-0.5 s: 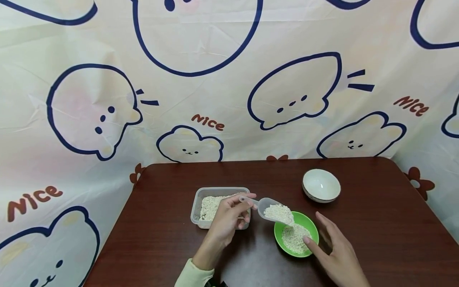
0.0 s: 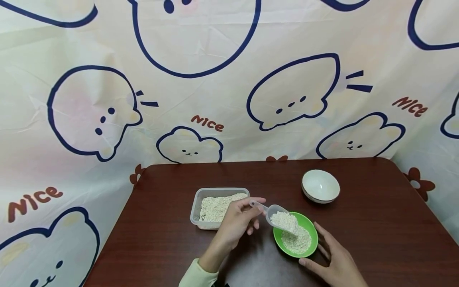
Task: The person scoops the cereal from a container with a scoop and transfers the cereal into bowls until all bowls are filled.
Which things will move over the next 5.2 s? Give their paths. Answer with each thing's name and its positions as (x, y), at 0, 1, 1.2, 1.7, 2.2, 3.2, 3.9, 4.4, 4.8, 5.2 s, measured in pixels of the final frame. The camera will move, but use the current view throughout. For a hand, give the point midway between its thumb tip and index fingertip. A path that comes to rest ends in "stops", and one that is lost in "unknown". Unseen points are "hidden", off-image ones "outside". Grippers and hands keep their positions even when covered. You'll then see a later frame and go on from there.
translucent plastic scoop: (278, 217) (278, 216) (278, 215) (269, 210) (233, 197) (200, 197) (214, 202) (224, 205) (223, 206) (220, 204)
left hand: (260, 205) (266, 205) (265, 204) (250, 198) (211, 190) (183, 187) (201, 194) (212, 199) (211, 201) (205, 200)
right hand: (300, 239) (300, 240) (301, 241) (302, 238) (280, 220) (238, 215) stops

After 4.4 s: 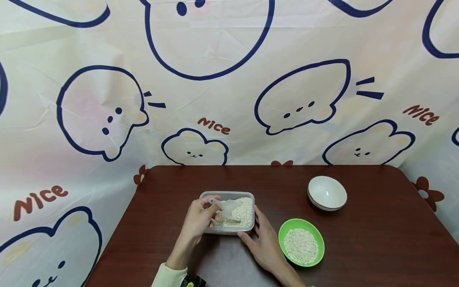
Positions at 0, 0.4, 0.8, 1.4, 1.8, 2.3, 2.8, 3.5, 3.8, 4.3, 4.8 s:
translucent plastic scoop: (229, 209) (228, 209) (225, 207) (212, 205) (212, 203) (235, 204) (261, 210) (284, 222) (288, 222) (291, 223) (284, 219)
left hand: (217, 202) (216, 204) (210, 203) (193, 199) (193, 197) (215, 197) (240, 200) (268, 208) (275, 210) (280, 208) (272, 206)
right hand: (242, 217) (242, 218) (242, 218) (244, 218) (248, 219) (272, 221) (298, 228) (306, 247) stops

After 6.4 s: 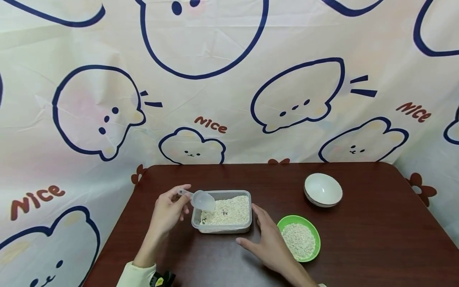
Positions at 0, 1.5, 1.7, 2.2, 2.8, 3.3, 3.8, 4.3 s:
translucent plastic scoop: (201, 200) (226, 213) (225, 214) (221, 210) (210, 203) (213, 198) (236, 200) (261, 210)
left hand: (186, 190) (213, 209) (212, 208) (204, 205) (191, 198) (193, 193) (216, 194) (242, 199)
right hand: (240, 220) (239, 217) (239, 217) (241, 217) (243, 216) (255, 214) (282, 220) (304, 228)

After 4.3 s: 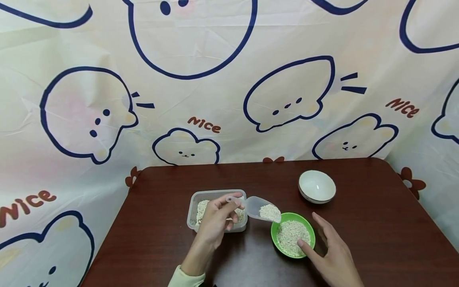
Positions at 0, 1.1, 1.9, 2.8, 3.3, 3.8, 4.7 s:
translucent plastic scoop: (256, 208) (278, 215) (271, 210) (210, 197) (196, 199) (198, 200) (220, 207)
left hand: (237, 198) (266, 203) (254, 197) (190, 189) (180, 191) (185, 191) (207, 201)
right hand: (299, 225) (298, 242) (299, 238) (267, 222) (242, 222) (236, 219) (236, 215)

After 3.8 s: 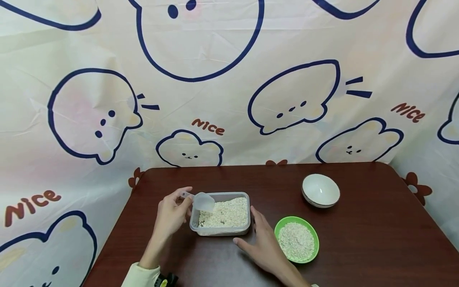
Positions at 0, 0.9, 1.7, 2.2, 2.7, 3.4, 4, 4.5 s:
translucent plastic scoop: (201, 202) (223, 210) (221, 210) (212, 208) (209, 206) (210, 201) (243, 203) (265, 214)
left hand: (188, 192) (210, 203) (206, 207) (194, 204) (190, 202) (191, 197) (223, 197) (245, 203)
right hand: (239, 221) (239, 218) (239, 218) (240, 218) (241, 218) (243, 217) (278, 217) (296, 225)

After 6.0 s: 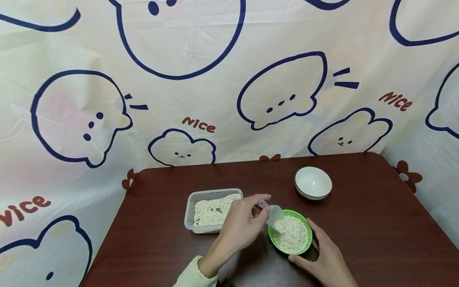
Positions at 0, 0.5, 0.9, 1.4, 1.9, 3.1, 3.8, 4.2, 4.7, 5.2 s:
translucent plastic scoop: (273, 215) (275, 214) (272, 212) (239, 200) (200, 200) (196, 208) (216, 215) (217, 215) (212, 212) (202, 205)
left hand: (266, 203) (267, 202) (262, 200) (223, 190) (185, 191) (183, 199) (203, 211) (206, 216) (197, 210) (183, 203)
right hand: (292, 237) (293, 237) (293, 238) (290, 226) (259, 220) (232, 216) stops

